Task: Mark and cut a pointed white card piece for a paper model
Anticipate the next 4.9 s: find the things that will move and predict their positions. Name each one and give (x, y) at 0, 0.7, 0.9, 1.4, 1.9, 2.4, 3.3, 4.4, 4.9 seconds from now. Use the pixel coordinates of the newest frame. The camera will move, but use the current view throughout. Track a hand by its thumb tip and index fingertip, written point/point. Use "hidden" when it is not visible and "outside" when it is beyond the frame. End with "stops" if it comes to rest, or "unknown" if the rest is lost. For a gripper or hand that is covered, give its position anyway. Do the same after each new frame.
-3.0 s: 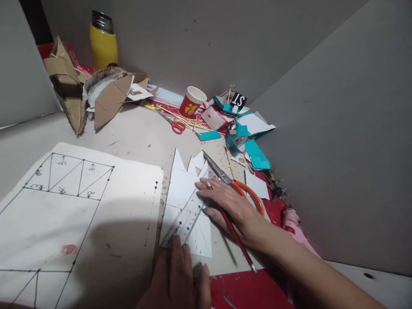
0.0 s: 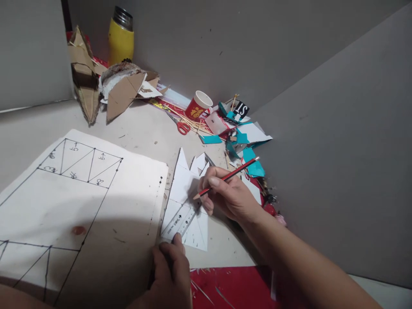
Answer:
left hand: (177, 268)/(178, 244) (181, 274)/(181, 247) (184, 279)/(182, 247) (183, 273)/(181, 246) (181, 275)/(179, 247) (182, 277)/(182, 245) (182, 271)/(182, 250) (170, 264)/(176, 236) (183, 272)/(179, 245)
right hand: (208, 178)/(211, 190) (199, 180)/(205, 191) (198, 179)/(204, 190) stops

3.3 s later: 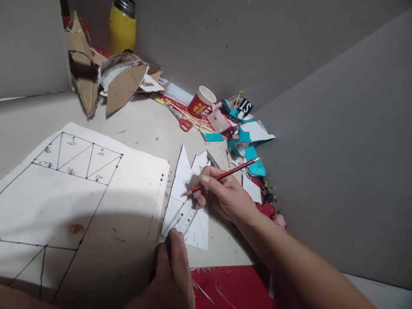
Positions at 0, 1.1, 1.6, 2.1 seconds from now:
clear plastic ruler: (186, 212) (186, 213) (185, 212) (193, 197)
red and black pencil: (223, 176) (223, 177) (223, 176) (220, 208)
left hand: (182, 269)/(182, 248) (170, 262)/(176, 234) (183, 270)/(179, 243) (173, 277)/(184, 244)
right hand: (199, 176)/(204, 188) (199, 177)/(204, 190) (198, 177)/(203, 188) (178, 223)/(186, 231)

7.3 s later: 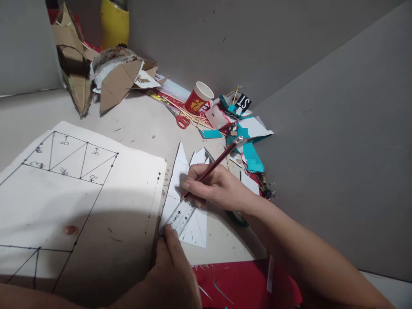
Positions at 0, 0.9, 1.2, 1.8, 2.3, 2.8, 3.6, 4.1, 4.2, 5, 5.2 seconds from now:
pointed white card piece: (185, 197) (196, 198) (195, 194) (199, 198) (201, 197) (201, 197) (209, 160) (227, 192) (231, 191) (230, 189) (235, 188)
clear plastic ruler: (183, 211) (196, 202) (194, 211) (192, 213) (185, 229) (196, 240) (281, 182) (263, 183) (269, 183) (274, 181) (280, 181)
red and black pencil: (213, 167) (265, 214) (241, 217) (227, 229) (229, 230) (229, 231) (289, 224) (297, 242) (305, 243) (308, 246) (314, 247)
left hand: (165, 270)/(187, 249) (177, 248)/(168, 219) (171, 245)/(168, 222) (165, 254)/(173, 224) (196, 204)/(185, 196) (191, 177)/(183, 169) (203, 156)/(197, 158) (226, 185)/(215, 181) (227, 194)/(217, 193) unknown
right hand: (178, 186)/(193, 194) (239, 182)/(224, 176) (216, 198)/(214, 176) (212, 207)/(192, 193) (217, 207)/(200, 204) (222, 216)/(205, 217) (249, 188)/(249, 195) (240, 201)/(240, 210) (245, 201)/(238, 204) (245, 202)/(236, 198) (250, 203)/(242, 201)

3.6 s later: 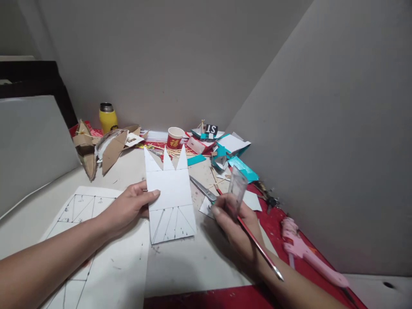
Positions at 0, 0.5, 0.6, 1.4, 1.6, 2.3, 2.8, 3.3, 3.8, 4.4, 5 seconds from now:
pointed white card piece: (169, 194) (183, 214) (184, 213) (185, 211) (187, 210) (182, 202) (178, 196) (179, 195) (180, 197) (181, 196) (182, 194)
clear plastic ruler: (234, 197) (215, 202) (217, 201) (220, 198) (222, 198) (223, 194) (214, 202) (217, 201) (214, 205) (224, 201) (225, 200)
red and black pencil: (248, 233) (247, 246) (251, 245) (255, 248) (257, 247) (258, 245) (249, 246) (253, 249) (253, 258) (262, 255) (259, 251)
left hand: (165, 192)/(166, 193) (177, 210)/(182, 207) (179, 216)/(184, 217) unknown
right hand: (213, 207)/(217, 213) (199, 220)/(206, 227) (202, 218)/(203, 222) (201, 219)/(200, 217) (203, 219)/(204, 219) (205, 214)/(205, 221) (199, 222)/(207, 230) (202, 221)/(206, 227) (200, 226)/(211, 234) (202, 224)/(206, 228) (202, 222)/(207, 227)

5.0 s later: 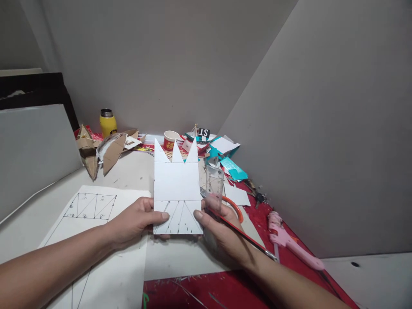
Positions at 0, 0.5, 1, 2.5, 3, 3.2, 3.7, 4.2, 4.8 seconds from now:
pointed white card piece: (177, 188) (175, 189) (166, 179) (169, 179) (169, 179) (168, 179) (164, 175) (172, 191) (173, 207)
clear plastic ruler: (214, 192) (213, 192) (222, 188) (222, 185) (226, 185) (220, 186) (204, 200) (210, 213) (197, 214)
red and black pencil: (241, 232) (239, 233) (240, 225) (232, 220) (238, 222) (235, 222) (229, 229) (251, 231) (234, 229)
left hand: (173, 217)/(181, 216) (175, 223)/(183, 217) (167, 210)/(175, 205) (168, 210)/(175, 205) (167, 209)/(172, 200) (166, 208)/(171, 199) (164, 202)/(167, 197) (171, 214)/(171, 194) (163, 203)/(158, 192)
right hand: (195, 212)/(199, 216) (192, 213)/(198, 217) (202, 202)/(201, 203) (202, 197)/(204, 194) (208, 196)/(206, 193) (207, 197)/(204, 191) (202, 209)/(203, 186) (210, 198)/(200, 193) (198, 211)/(190, 202)

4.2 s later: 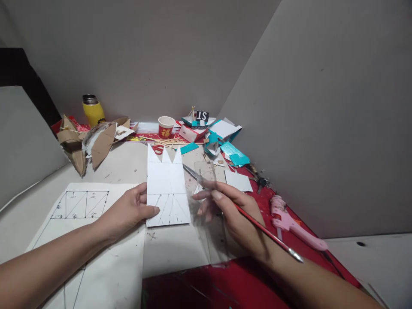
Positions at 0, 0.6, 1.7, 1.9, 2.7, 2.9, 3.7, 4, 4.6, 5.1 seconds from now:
pointed white card piece: (167, 185) (169, 201) (170, 200) (170, 200) (170, 200) (170, 200) (172, 214) (153, 180) (168, 200) (167, 203)
clear plastic ruler: (210, 206) (195, 208) (153, 240) (159, 241) (176, 221) (187, 208) (196, 215) (201, 207) hidden hidden
red and black pencil: (257, 224) (237, 222) (217, 236) (217, 236) (205, 251) (217, 234) (214, 211) (212, 203) (238, 225) (232, 251)
left hand: (166, 210)/(167, 186) (158, 198)/(153, 185) (159, 195)/(153, 196) (158, 193)/(151, 196) (161, 195)/(158, 198) (151, 183)/(148, 184) (165, 198)/(159, 205) (144, 174)/(146, 174) (162, 192)/(166, 187) (175, 213)/(180, 209)
right hand: (209, 189)/(198, 184) (196, 204)/(188, 194) (188, 212)/(180, 202) (188, 212)/(180, 202) (183, 235)/(172, 208) (192, 217)/(182, 193) (191, 200)/(187, 181) (192, 195)/(191, 176) (188, 215)/(178, 202) (184, 224)/(176, 221)

